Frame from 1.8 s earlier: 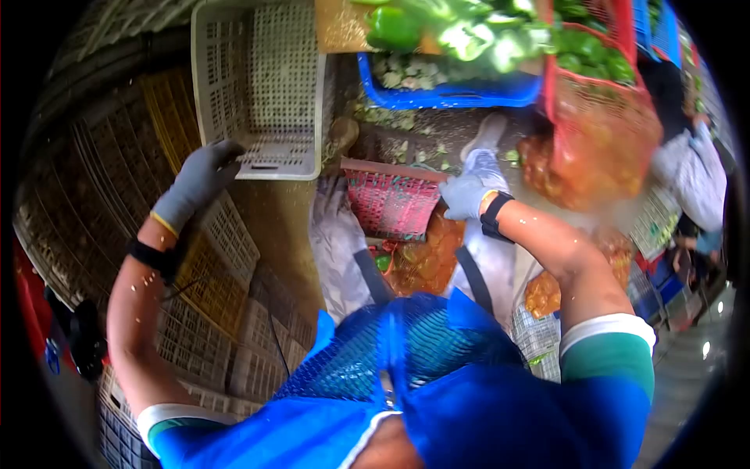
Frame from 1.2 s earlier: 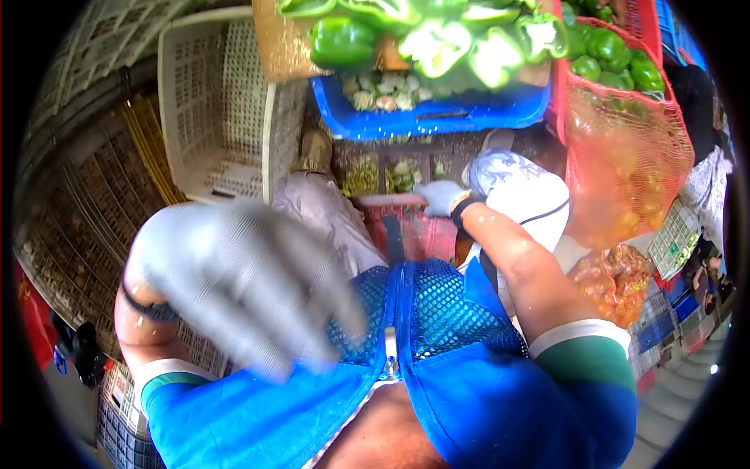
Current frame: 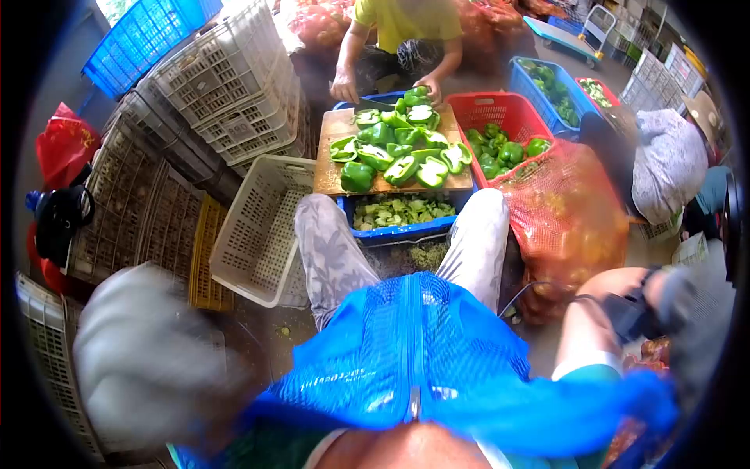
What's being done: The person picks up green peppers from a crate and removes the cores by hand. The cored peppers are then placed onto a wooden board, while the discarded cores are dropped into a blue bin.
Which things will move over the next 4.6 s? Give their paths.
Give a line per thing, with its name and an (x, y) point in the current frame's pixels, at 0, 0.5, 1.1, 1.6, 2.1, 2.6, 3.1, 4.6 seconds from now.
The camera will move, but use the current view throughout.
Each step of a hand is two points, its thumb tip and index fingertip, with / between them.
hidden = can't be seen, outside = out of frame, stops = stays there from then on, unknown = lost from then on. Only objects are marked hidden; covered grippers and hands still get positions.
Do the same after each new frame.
white plastic crate: (265, 229) (270, 229) (280, 229) stops
green pepper half: (357, 176) (357, 176) (350, 170) (353, 163) (349, 180) (394, 246) (395, 246) (296, 235)
green pepper half: (401, 170) (401, 170) (401, 170) (401, 170) (401, 170) (401, 170) (401, 170) (409, 213)
left hand: (325, 368)/(349, 373) (296, 285)/(282, 261) (318, 266)/(316, 252) (331, 273)/(330, 261) (319, 155)/(339, 148) (366, 202)/(377, 200) (383, 200)/(379, 201) (409, 227)/(409, 202)
right hand: (508, 384)/(485, 384) (368, 174)/(368, 169) (342, 182)/(337, 158) (356, 165)/(353, 142) (346, 167)/(332, 133) (388, 194)/(382, 193) (382, 214)/(380, 197) (417, 191)/(410, 189)

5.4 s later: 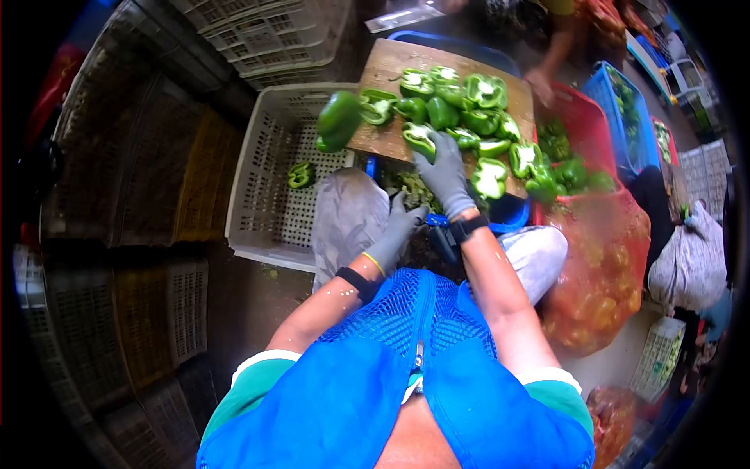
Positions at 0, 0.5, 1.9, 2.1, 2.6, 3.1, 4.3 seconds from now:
green pepper half: (337, 120) (302, 133) stops
green pepper half: (420, 141) (419, 192) (407, 177) (299, 129) (313, 165) stops
green pepper half: (490, 177) (490, 177) (490, 177) (490, 177) (440, 201) (454, 227) (320, 181)
green pepper half: hidden hidden hidden hidden hidden (522, 141) (480, 198)
left hand: (424, 205)/(405, 189) (413, 175)/(426, 170) (415, 159)/(408, 153) (327, 117)/(300, 110) (428, 173)/(445, 180) (466, 226)/(467, 209) (473, 166)/(482, 162)
right hand: (417, 156)/(431, 131) (433, 198)/(430, 169) (416, 209)/(428, 198) (435, 199)/(455, 174) (435, 227)/(446, 195) (439, 262)/(435, 248) (475, 192)/(483, 169)

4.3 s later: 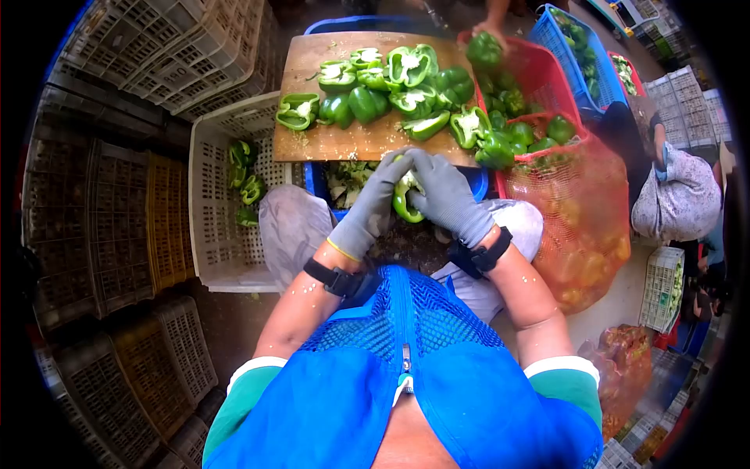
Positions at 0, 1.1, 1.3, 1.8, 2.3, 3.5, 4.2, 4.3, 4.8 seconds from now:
green pepper half: (408, 197) (237, 183) (237, 183) hidden hidden hidden hidden hidden hidden
green pepper half: (424, 125) (400, 147) (378, 217) (247, 168) hidden hidden hidden hidden hidden
green pepper half: (412, 100) (412, 100) (412, 100) (412, 100) (389, 157) (240, 189) hidden hidden hidden
green pepper half: (454, 86) (454, 86) (454, 86) (454, 86) (454, 86) (439, 88) (242, 167) (214, 172) (248, 225)
green pepper half: (495, 150) (495, 150) (495, 150) (495, 150) (495, 150) (495, 150) (495, 150) (487, 155) (441, 187)
left hand: (402, 156)/(414, 147) (326, 148)/(324, 137) (369, 175)/(387, 176) (240, 143)/(231, 140) (372, 163)/(365, 151) (394, 168)/(381, 144) (265, 163)/(254, 150) (241, 163)/(222, 150) (425, 175)/(440, 178)
right hand: (412, 182)/(415, 155) (392, 166)/(404, 140) (380, 228)/(373, 200) (402, 192)/(410, 167) (389, 166)/(396, 148) (444, 104)/(445, 95) (429, 166)/(441, 125) (469, 157)/(488, 118) (445, 214)/(464, 159)

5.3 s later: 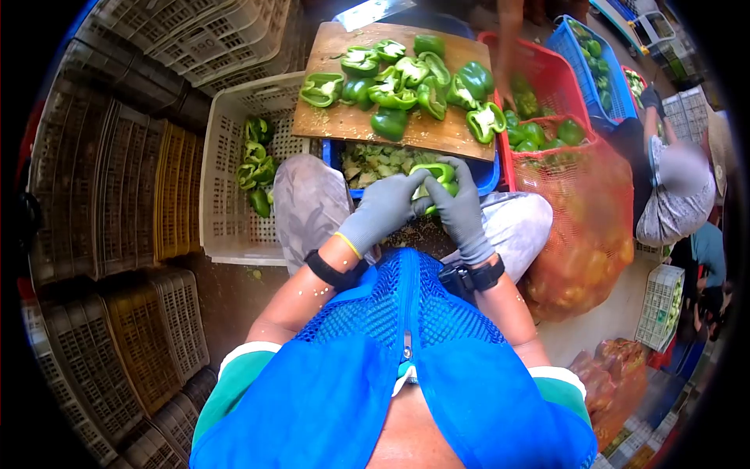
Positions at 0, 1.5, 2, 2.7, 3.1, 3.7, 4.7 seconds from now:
green pepper half: (393, 94) (376, 119) (240, 149) hidden hidden hidden hidden
green pepper half: (431, 97) (431, 97) (423, 100) (322, 135) (287, 139) stops
green pepper half: (389, 122) (389, 122) (389, 122) (389, 122) (389, 129) (411, 158) (298, 156)
green pepper half: hidden (375, 101) (375, 101) (375, 101) (375, 101) (375, 101) (393, 117)
left hand: (422, 203)/(423, 175) (380, 115)/(384, 108) (307, 116)/(272, 95) (329, 125)/(298, 106) (356, 131)/(351, 115) (400, 168)/(393, 154) (390, 129)/(387, 118)
right hand: (428, 181)/(439, 162) (400, 158)/(409, 152) (406, 103)/(423, 98) (379, 164)/(393, 150) (380, 139)/(399, 120) (409, 154)/(415, 141) (397, 104)/(404, 95)

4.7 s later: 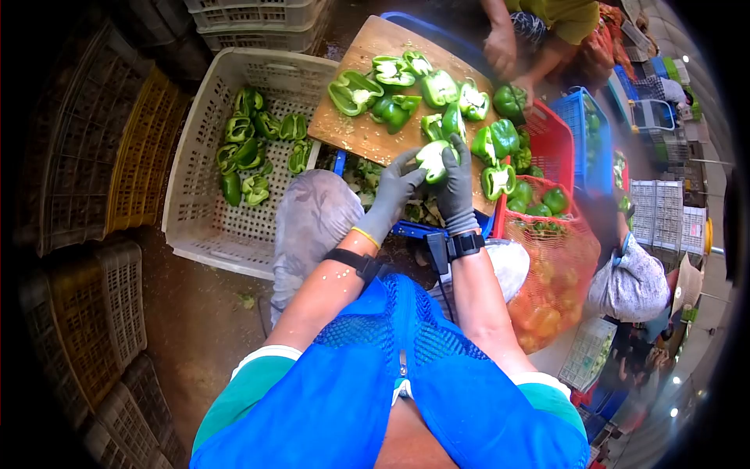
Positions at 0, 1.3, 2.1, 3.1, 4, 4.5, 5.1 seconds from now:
green pepper half: (354, 93) (356, 99) (325, 144) hidden hidden hidden hidden
green pepper half: hidden hidden (453, 124) (453, 124) (453, 124) (389, 98) hidden
green pepper half: (395, 110) (395, 110) (395, 110) (395, 110) (395, 110) (395, 110) (404, 150)
left hand: (426, 171)/(422, 155) (420, 182)/(402, 170) (326, 122)/(307, 109) (379, 199)/(384, 172) (384, 170)/(387, 122) (353, 178)/(341, 153) (398, 169)/(397, 147)
right hand: (446, 152)/(449, 140) (384, 82)/(373, 66) (347, 169)/(374, 156) (383, 184)/(377, 179) (434, 180)/(430, 177) (408, 143)/(415, 127) (420, 169)/(396, 130)

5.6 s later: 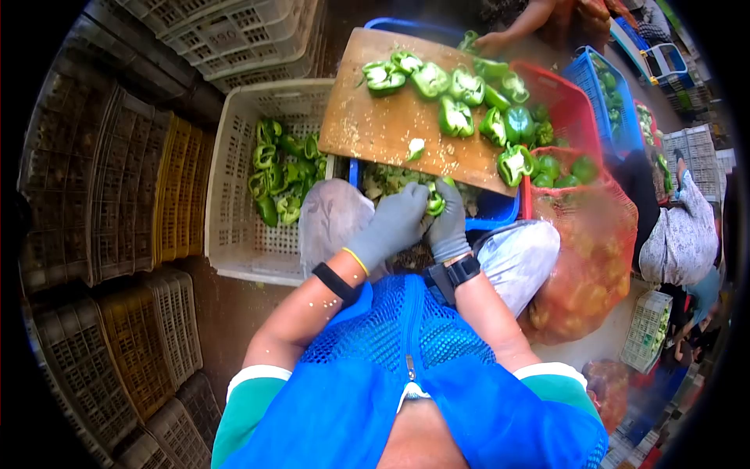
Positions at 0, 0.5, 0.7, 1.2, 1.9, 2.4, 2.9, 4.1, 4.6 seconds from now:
green pepper half: (435, 199) (307, 139) hidden hidden hidden hidden hidden hidden hidden
green pepper half: (514, 164) (514, 164) (514, 164) (520, 137) (430, 209) (292, 128) hidden hidden hidden
green pepper half: (456, 117) (456, 117) (456, 117) (456, 117) (456, 117) (456, 117) (427, 178) (292, 242) (292, 242)
green pepper half: (493, 125) (493, 125) (493, 125) (493, 125) (493, 125) (493, 125) (493, 125) (481, 144) (402, 162)
left hand: (427, 213)/(423, 194) (420, 209)/(407, 191) (424, 221)/(413, 206) (431, 217)/(422, 207) (433, 182)/(437, 182) (317, 125)/(281, 109) (441, 157)/(444, 154) (438, 172)/(440, 165) (408, 147)/(407, 148)
right hand: (441, 183)/(437, 182) (450, 161)/(436, 166) (466, 163)/(458, 163) (513, 134)/(532, 137) (431, 225)/(439, 201) (450, 165)/(458, 142) (430, 200)/(434, 173) (475, 166)/(482, 152) (457, 224)/(461, 229)

